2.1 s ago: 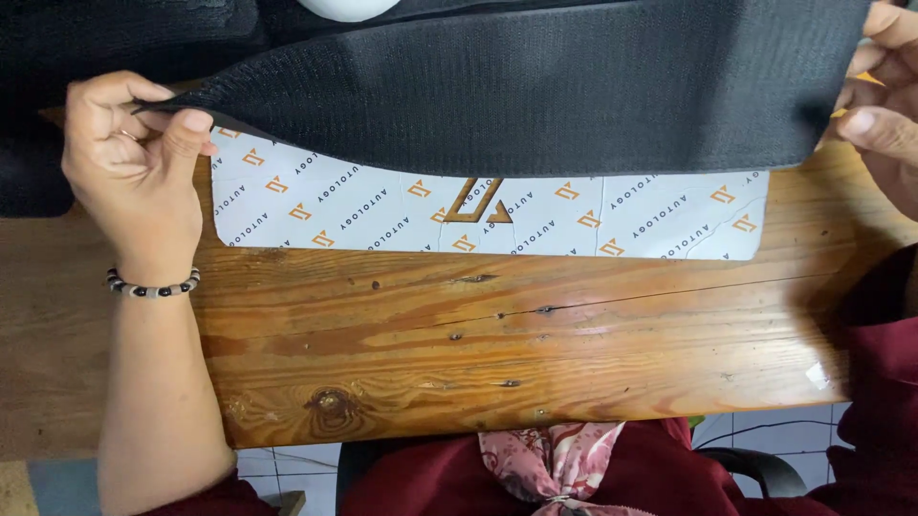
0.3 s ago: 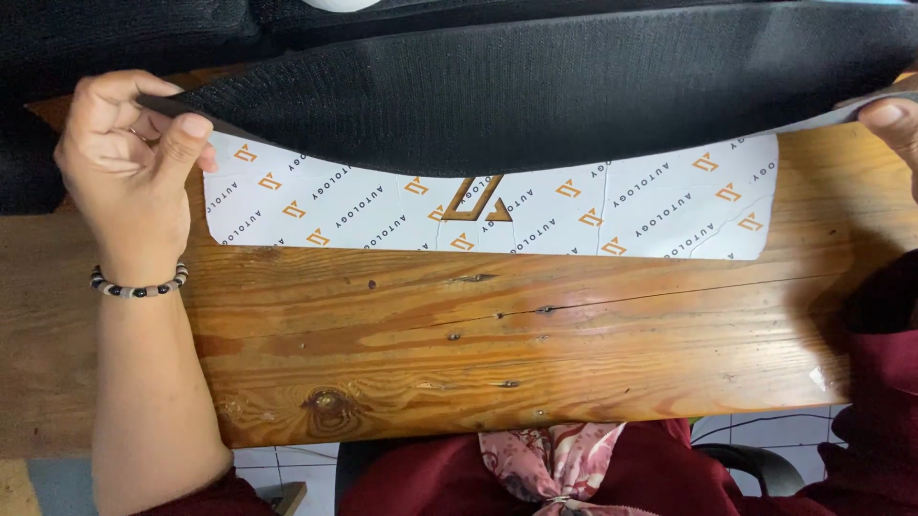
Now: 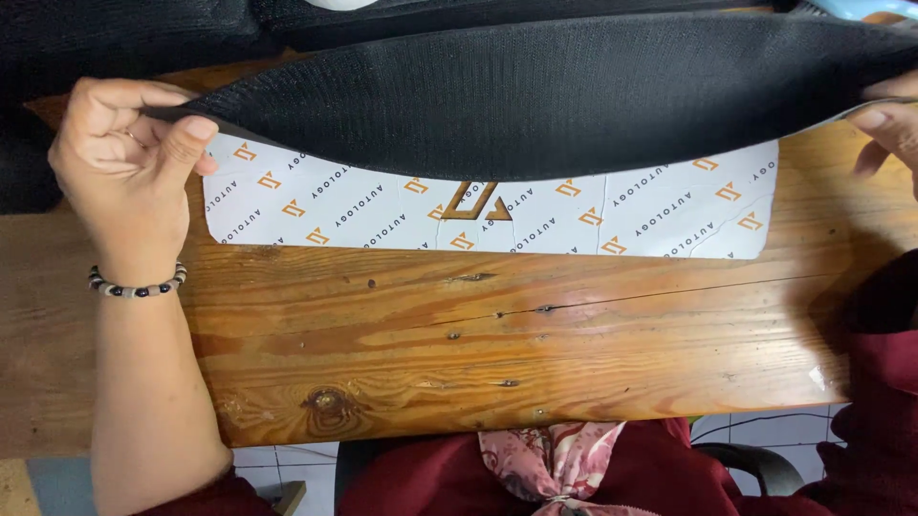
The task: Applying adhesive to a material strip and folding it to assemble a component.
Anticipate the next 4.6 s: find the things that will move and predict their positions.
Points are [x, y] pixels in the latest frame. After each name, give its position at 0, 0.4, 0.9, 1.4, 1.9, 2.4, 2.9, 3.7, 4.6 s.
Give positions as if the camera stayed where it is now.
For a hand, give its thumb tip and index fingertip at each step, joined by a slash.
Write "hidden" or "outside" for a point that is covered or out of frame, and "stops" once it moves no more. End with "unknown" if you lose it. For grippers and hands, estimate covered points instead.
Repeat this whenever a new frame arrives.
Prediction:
black textured material strip: [531, 97] [523, 89] [487, 98] [522, 102] [528, 87] [527, 88] [531, 120] [500, 150] [507, 142]
left hand: [208, 111]/[172, 105] [224, 117]/[180, 96] [256, 129]/[217, 86] [263, 130]/[247, 82] [257, 135]/[268, 126] [258, 136]/[267, 132] [323, 165]/[288, 86] [242, 152]/[296, 108] [338, 159]/[316, 118]

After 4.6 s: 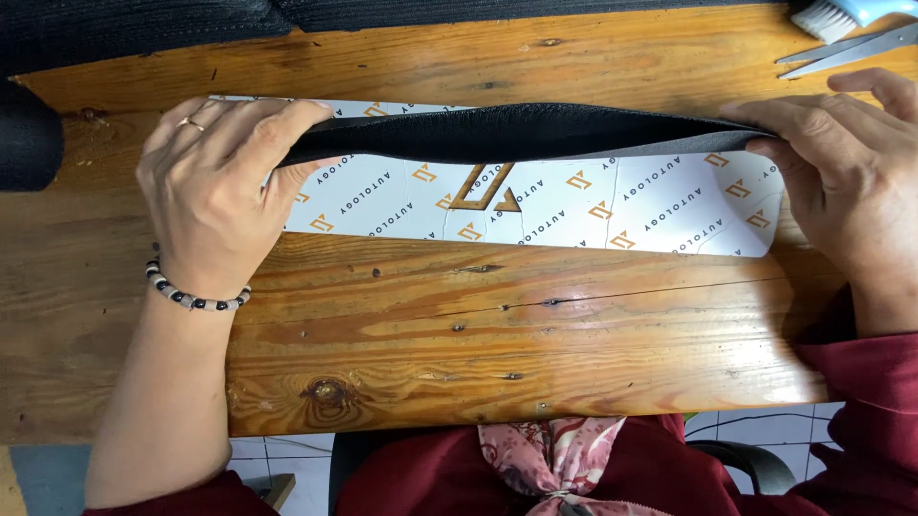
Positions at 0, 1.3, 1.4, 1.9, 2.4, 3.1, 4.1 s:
black textured material strip: [516, 135] [499, 182] [500, 185] [505, 179] [509, 158] [514, 173] [527, 147]
white Autology printed card: [493, 183] [493, 183] [493, 183] [493, 183] [493, 183] [493, 183] [527, 110]
left hand: [344, 146]/[323, 103] [315, 144]/[355, 143] [311, 141]/[358, 141] [353, 146]/[387, 138] [271, 177]/[309, 113] [360, 204]/[334, 136] [351, 157]/[338, 135]
right hand: [747, 130]/[739, 102] [675, 200]/[696, 162] [670, 207]/[687, 153] [668, 204]/[680, 144] [712, 183]/[725, 118] [710, 180]/[719, 127] [733, 151]/[738, 111]

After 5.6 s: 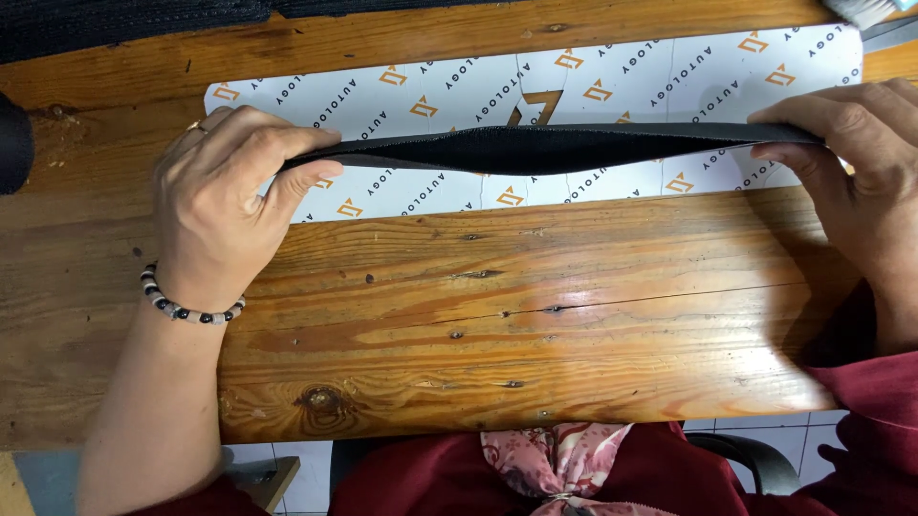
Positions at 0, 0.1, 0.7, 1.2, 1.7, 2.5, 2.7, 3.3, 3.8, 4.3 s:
black textured material strip: [531, 149] [531, 148] [542, 137] [547, 133] [554, 114] [555, 112] [569, 108] [578, 132] [584, 143] [579, 140]
left hand: [341, 161]/[325, 139] [340, 161]/[324, 139] [335, 153]/[319, 132] [315, 150]/[291, 108] [307, 143]/[279, 96] [313, 142]/[278, 121] [315, 140]/[287, 80] [346, 137]/[328, 126] [461, 166]/[490, 112] [484, 116]/[505, 126]
right hand: [754, 141]/[762, 109] [756, 138]/[763, 111] [758, 121]/[771, 89] [759, 132]/[796, 73] [756, 124]/[806, 60] [791, 118]/[841, 85] [792, 126]/[848, 58] [776, 126]/[814, 82] [547, 126]/[534, 124] [577, 144]/[607, 115]

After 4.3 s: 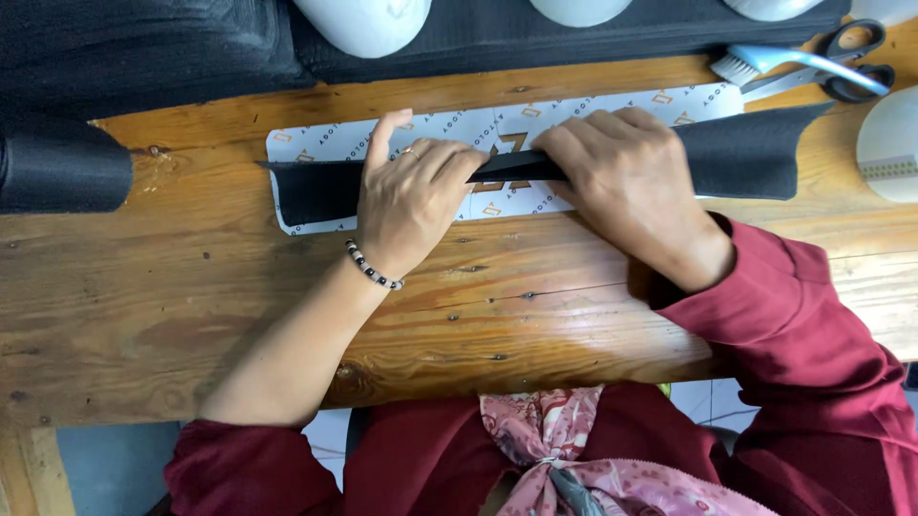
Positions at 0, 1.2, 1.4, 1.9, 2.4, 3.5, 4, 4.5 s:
black textured material strip: [534, 165] [540, 170] [534, 163] [537, 150] [550, 130] [555, 133] [549, 137] [541, 179]
left hand: [469, 149]/[483, 156] [473, 161]/[491, 146] [473, 163]/[491, 152] [480, 167]/[470, 146] [482, 166]/[472, 140] [409, 170]/[391, 147] [384, 175]/[372, 133] [484, 174]/[503, 157]
right hand: [533, 167]/[551, 148] [563, 163]/[553, 132] [536, 157]/[543, 147] [592, 145]/[608, 134] [708, 112]/[733, 94] [632, 131]/[652, 115] [620, 141]/[634, 120] [569, 163]/[565, 161]

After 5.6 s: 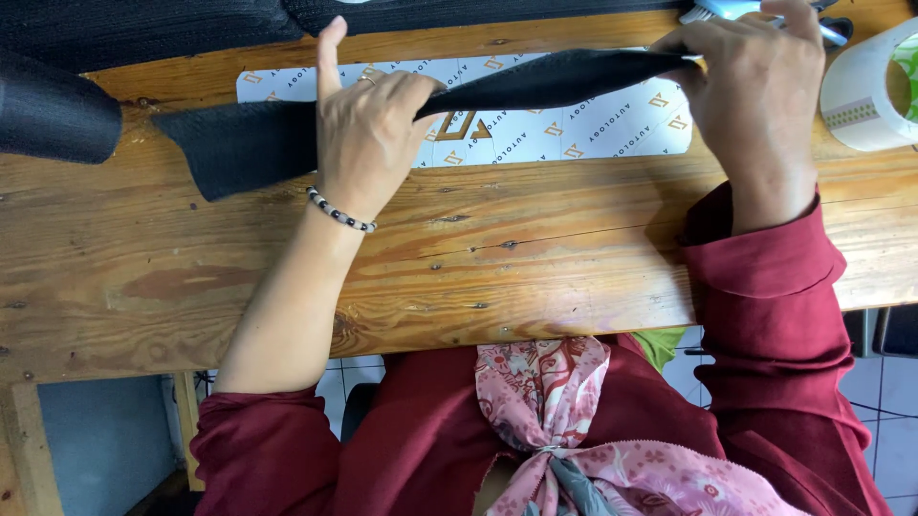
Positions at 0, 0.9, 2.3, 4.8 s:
black textured material strip: [480, 92] [515, 119] [500, 103] [492, 114]
left hand: [452, 102]/[430, 99] [472, 100]/[484, 115] [307, 139]/[272, 48] [303, 120]/[285, 76]
right hand: [657, 68]/[664, 48] [546, 110]/[543, 112] [558, 138]/[554, 48] unknown

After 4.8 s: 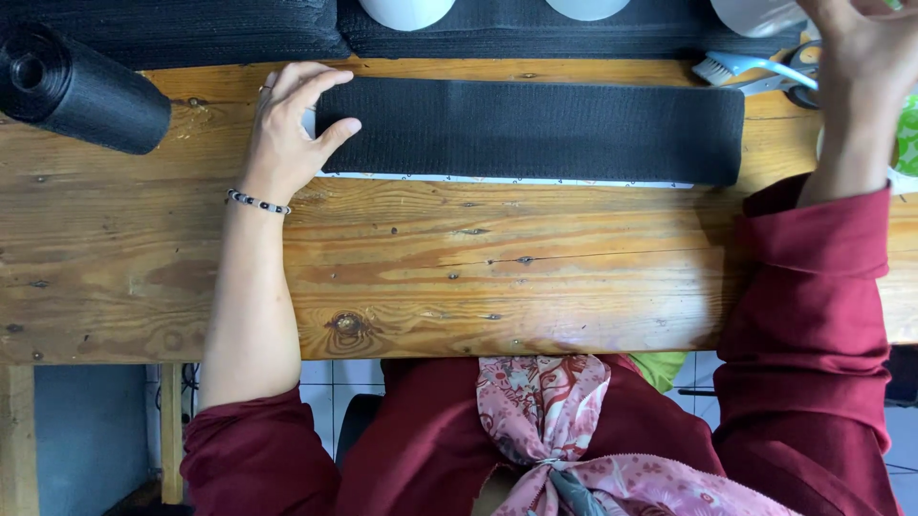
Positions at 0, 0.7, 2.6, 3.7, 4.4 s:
clear tape roll with green core: [587, 7] [587, 7] [597, 20] [533, 272] [533, 272]
white plastic film roll: [406, 11] [406, 11] [406, 11] hidden [436, 4]
left hand: [359, 119]/[348, 77] [358, 112]/[352, 75] [577, 34]/outside unknown

